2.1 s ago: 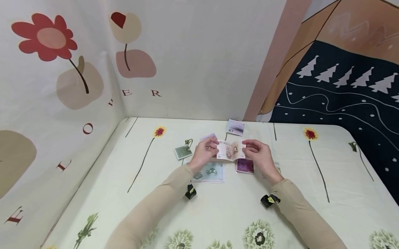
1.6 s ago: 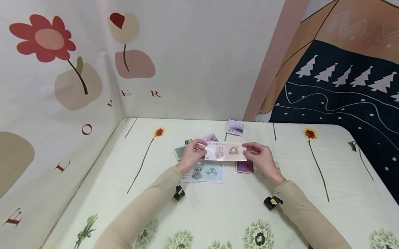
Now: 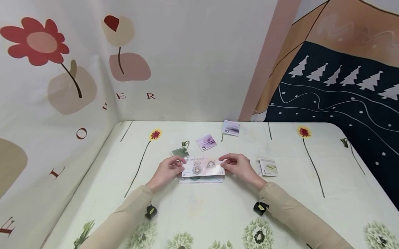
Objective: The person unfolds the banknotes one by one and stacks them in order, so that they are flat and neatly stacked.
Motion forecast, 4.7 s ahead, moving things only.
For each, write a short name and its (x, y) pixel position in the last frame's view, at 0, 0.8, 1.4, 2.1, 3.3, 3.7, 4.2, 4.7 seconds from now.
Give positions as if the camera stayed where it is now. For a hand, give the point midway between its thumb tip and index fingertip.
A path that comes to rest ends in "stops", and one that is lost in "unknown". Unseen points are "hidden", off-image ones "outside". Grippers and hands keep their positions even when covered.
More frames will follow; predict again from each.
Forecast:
pink 20 banknote: (203, 167) (201, 173) (202, 173) (202, 175) (212, 190) stops
left hand: (179, 167) (176, 170) (178, 172) (177, 173) (202, 156) (214, 147) (209, 137) (211, 139)
right hand: (215, 163) (211, 168) (211, 169) (211, 170) (216, 150) (223, 141) (227, 130) (230, 129)

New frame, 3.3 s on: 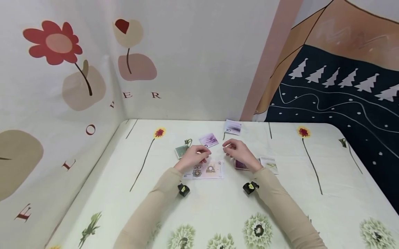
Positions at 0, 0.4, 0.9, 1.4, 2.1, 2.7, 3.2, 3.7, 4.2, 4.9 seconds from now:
blue 10 banknote: (233, 127) (233, 127) (233, 127) (233, 128) (231, 130) (229, 133) (227, 134) (225, 135) (226, 136) (227, 138)
left hand: (205, 154) (216, 145) (211, 136) (213, 137) (218, 131) (218, 132) (218, 135) stops
right hand: (218, 148) (225, 140) (229, 129) (232, 128) (230, 132) (228, 135) (222, 138) (220, 140) (222, 140) (225, 136)

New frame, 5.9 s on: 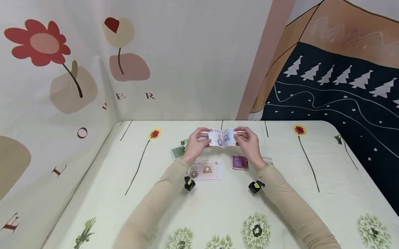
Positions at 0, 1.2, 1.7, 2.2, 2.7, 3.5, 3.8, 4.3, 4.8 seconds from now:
blue 10 banknote: (223, 138) (216, 143) (210, 146) (208, 156) (203, 165) (199, 171) stops
left hand: (205, 136) (194, 142) (188, 144) (185, 156) (181, 163) (177, 169) stops
right hand: (230, 132) (227, 140) (221, 145) (217, 153) (214, 162) (209, 168) stops

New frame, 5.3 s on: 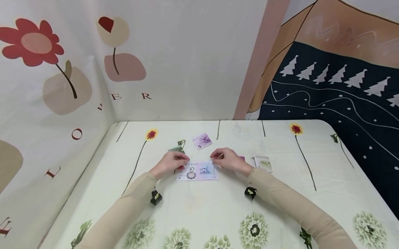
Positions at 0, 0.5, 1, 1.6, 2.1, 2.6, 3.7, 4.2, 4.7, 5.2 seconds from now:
left hand: (182, 162) (186, 152) (188, 145) (189, 143) (189, 140) (192, 140) (199, 137) (200, 139) (197, 141) (190, 144)
right hand: (207, 161) (201, 154) (201, 142) (202, 141) (203, 141) (202, 143) (201, 141) (203, 143) (207, 142) (211, 146)

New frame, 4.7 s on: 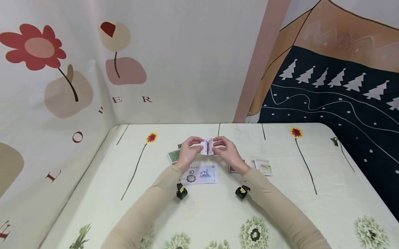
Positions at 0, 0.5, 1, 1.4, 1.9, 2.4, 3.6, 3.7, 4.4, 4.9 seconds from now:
purple 5 banknote: (208, 147) (204, 151) (204, 152) (203, 154) (199, 161) (195, 168) (197, 172) (197, 172) (195, 173) (194, 174)
left hand: (197, 144) (190, 146) (184, 150) (183, 152) (178, 159) (175, 168) (176, 173) (176, 173) (176, 169) (187, 167)
right hand: (207, 145) (211, 148) (216, 151) (216, 153) (212, 162) (210, 168) (207, 173) (207, 173) (208, 167) (217, 168)

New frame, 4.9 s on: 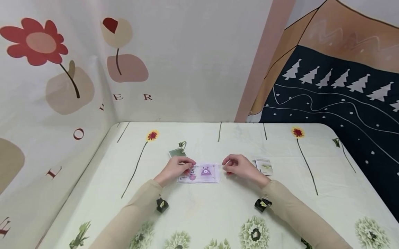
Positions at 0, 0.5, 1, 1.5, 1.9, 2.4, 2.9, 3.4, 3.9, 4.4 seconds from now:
pale green 1 banknote: (265, 167) (265, 167) (265, 167) (264, 167) (263, 168) (262, 169) (264, 170) (257, 164) (247, 162) (240, 158)
left hand: (188, 165) (202, 163) (219, 164) (238, 167) (247, 168) (250, 167) (254, 167) (250, 164) (242, 161) (231, 157)
right hand: (218, 167) (233, 163) (254, 158) (263, 164) (264, 167) (264, 167) (262, 168) (253, 164) (244, 159) (239, 155)

